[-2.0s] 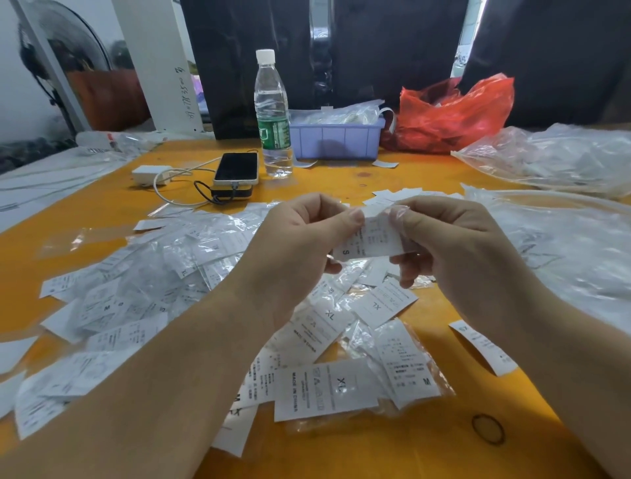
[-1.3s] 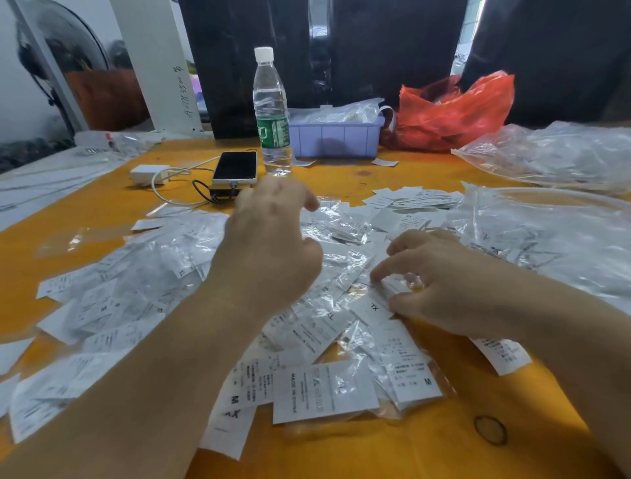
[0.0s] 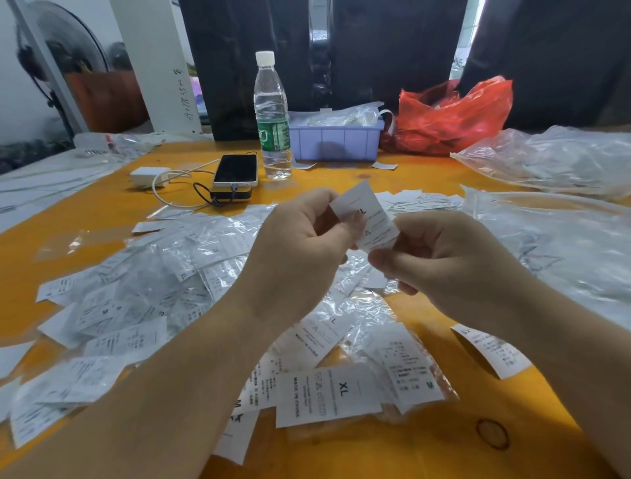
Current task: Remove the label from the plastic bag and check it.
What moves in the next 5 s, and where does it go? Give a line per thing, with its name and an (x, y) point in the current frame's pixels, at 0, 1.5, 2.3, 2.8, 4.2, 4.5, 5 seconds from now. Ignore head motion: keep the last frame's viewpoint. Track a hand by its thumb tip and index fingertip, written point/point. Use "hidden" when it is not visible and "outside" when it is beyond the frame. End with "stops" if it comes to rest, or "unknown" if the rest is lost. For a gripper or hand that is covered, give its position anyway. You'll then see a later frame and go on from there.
white XL size label: (366, 217) (395, 268) (374, 271) (380, 274) (368, 263) (379, 271) (338, 285)
small transparent plastic bag: hidden hidden (420, 242) (412, 241) (406, 193) (409, 190) (371, 222)
left hand: (361, 211)/(371, 224) (383, 241)/(399, 252) (386, 230)/(396, 227) (396, 235)/(400, 237) (381, 224)/(378, 210) (394, 236)/(389, 216) (360, 242)/(362, 233)
right hand: (372, 251)/(370, 262) (531, 283)/(503, 245) (387, 197)/(410, 175) (377, 196)/(402, 182) (394, 211)/(406, 232) (391, 211)/(384, 219) (358, 261)/(353, 272)

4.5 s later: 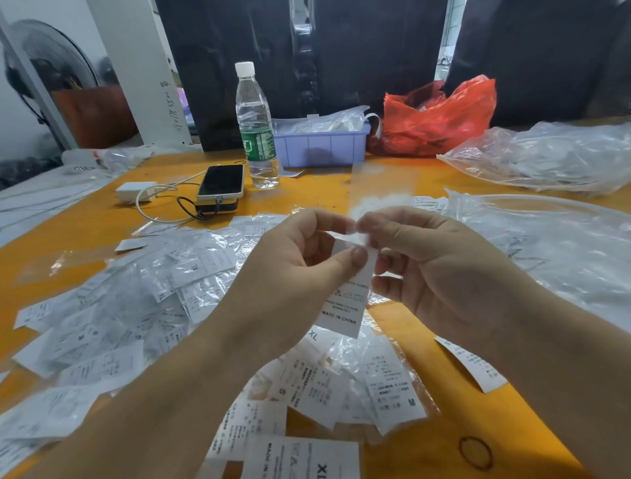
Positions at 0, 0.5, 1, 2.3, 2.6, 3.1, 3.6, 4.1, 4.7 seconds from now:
white XL size label: (348, 290) (314, 302) (320, 279) (276, 322) hidden hidden hidden (325, 279) (352, 289)
small transparent plastic bag: (381, 202) (337, 240) (284, 353) (316, 268) (320, 266) (333, 257) (325, 285) (361, 247) (369, 223)
left hand: (367, 250)/(363, 229) (338, 255)/(340, 246) (335, 253)/(335, 241) (298, 341)/(282, 308) (308, 416)/(304, 333) (347, 329)/(313, 299) (336, 306)/(314, 289) (342, 257)/(344, 234) (367, 264)/(353, 220)
right hand: (363, 224)/(357, 233) (325, 282)/(322, 292) (283, 376)/(281, 382) (322, 306)/(325, 316) (324, 301)/(328, 309) (335, 279)/(339, 280) (324, 305)/(331, 310) (364, 231)/(360, 230) (356, 234)/(351, 239)

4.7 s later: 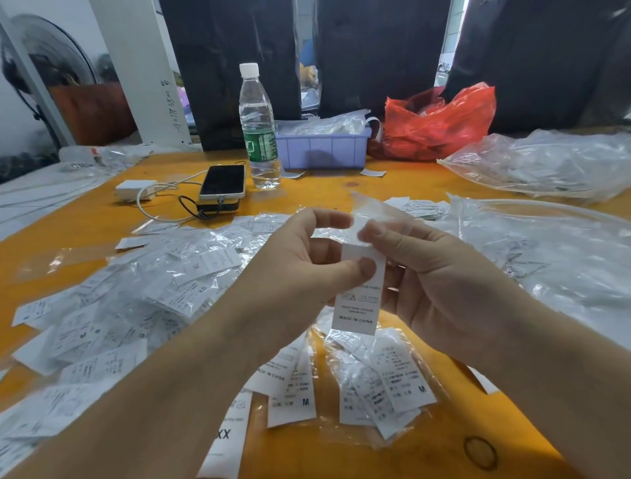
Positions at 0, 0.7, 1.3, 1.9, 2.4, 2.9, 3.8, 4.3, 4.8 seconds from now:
white XL size label: (359, 290) (332, 285) (335, 261) (333, 250) (332, 249) (338, 262) (342, 280) (350, 275) (349, 281)
small transparent plastic bag: (378, 225) (368, 257) (386, 235) (382, 226) (379, 233) (380, 233) (379, 242) (378, 234) (375, 240)
left hand: (374, 266)/(360, 222) (350, 244)/(358, 239) (340, 236)/(360, 236) (344, 241)/(346, 247) (341, 237)/(343, 243) (360, 244)/(357, 249) (355, 248)/(361, 262) (355, 251)/(365, 262) (360, 261)/(369, 272)
right hand: (366, 235)/(359, 241) (348, 267)/(338, 265) (371, 233)/(369, 233) (365, 249)/(360, 234) (367, 253)/(361, 227) (361, 254)/(359, 233) (360, 251)/(362, 232) (369, 234)/(366, 224) (365, 243)/(364, 226)

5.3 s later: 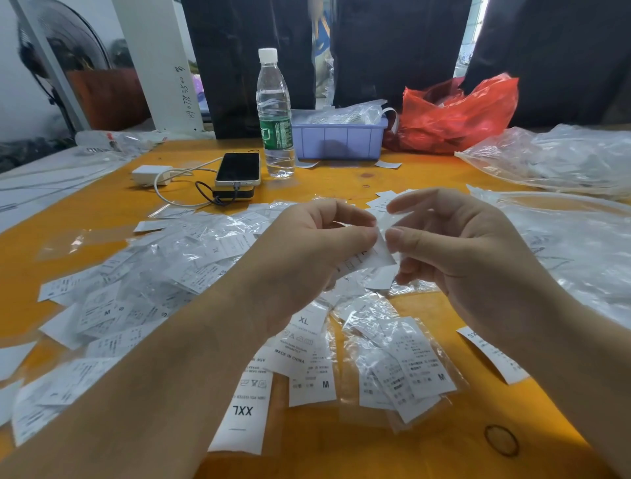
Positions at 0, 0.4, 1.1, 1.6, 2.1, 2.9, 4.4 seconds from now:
white XL size label: (365, 257) (364, 254) (353, 251) (354, 232) (358, 257) (360, 247) (358, 267)
small transparent plastic bag: (399, 227) (402, 230) (406, 223) (411, 219) (402, 226) (399, 226) (383, 254)
left hand: (376, 236)/(384, 231) (369, 231)/(382, 236) (368, 220)/(367, 207) (356, 205)/(356, 206) (371, 212)/(372, 228) (363, 212)/(377, 226) (378, 236)/(387, 231)
right hand: (382, 240)/(381, 213) (379, 243)/(375, 221) (399, 231)/(393, 200) (398, 235)/(395, 204) (390, 242)/(391, 212) (392, 232)/(395, 211) (375, 264)/(357, 259)

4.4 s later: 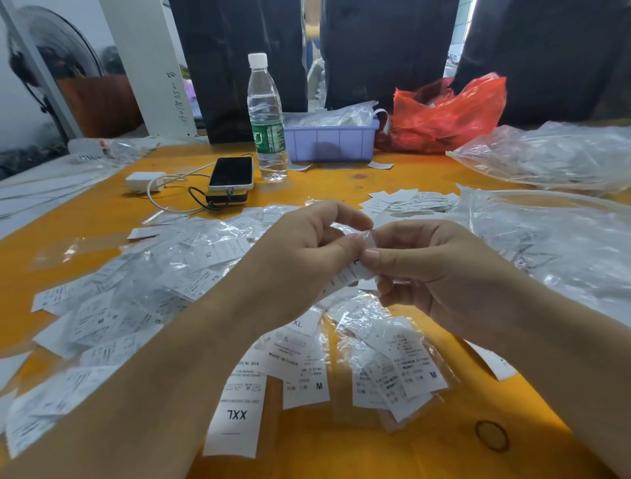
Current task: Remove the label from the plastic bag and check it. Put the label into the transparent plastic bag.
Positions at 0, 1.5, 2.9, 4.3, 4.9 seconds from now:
white XL size label: (349, 269) (369, 220) hidden hidden hidden
small transparent plastic bag: (373, 255) (374, 220) hidden hidden hidden
left hand: (367, 237)/(377, 233) (339, 218)/(352, 221) (267, 222)/(273, 205) (444, 314)/(429, 278) (416, 292)/(428, 284)
right hand: (364, 266)/(347, 261) (383, 226)/(372, 228) (374, 239)/(373, 225) (565, 304)/(540, 292) (553, 272)/(542, 268)

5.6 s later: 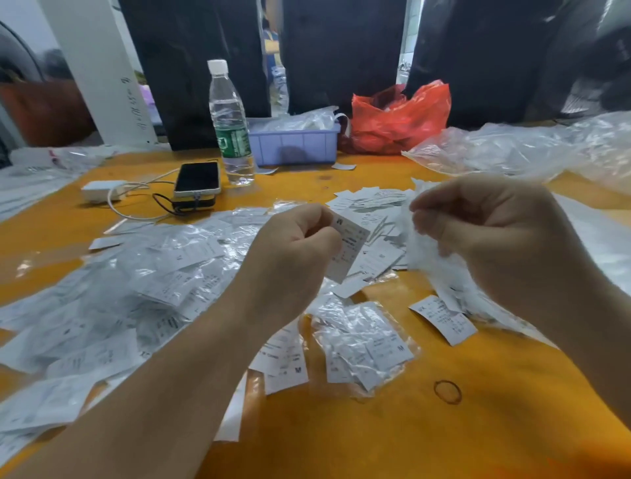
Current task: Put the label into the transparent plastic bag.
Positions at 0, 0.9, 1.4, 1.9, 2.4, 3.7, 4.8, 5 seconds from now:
white M size label: (345, 245) (351, 278) (338, 252) (315, 235) (299, 232) (313, 233) (329, 262) (325, 265)
small transparent plastic bag: (424, 237) (363, 231) (359, 221) (363, 213) (344, 211) (353, 212) (342, 228) (337, 229)
left hand: (337, 234)/(350, 247) (373, 244)/(373, 252) (396, 251)/(365, 234) (341, 220)/(348, 236) (336, 206)/(334, 233) (341, 223)/(327, 188) (340, 232)/(343, 233) (336, 231)/(338, 239)
right hand: (413, 213)/(410, 205) (354, 196)/(360, 171) (365, 187)/(369, 168) (367, 187)/(376, 169) (341, 231)/(332, 241) (350, 217)/(340, 217) (340, 231)/(328, 240) (336, 232)/(329, 241)

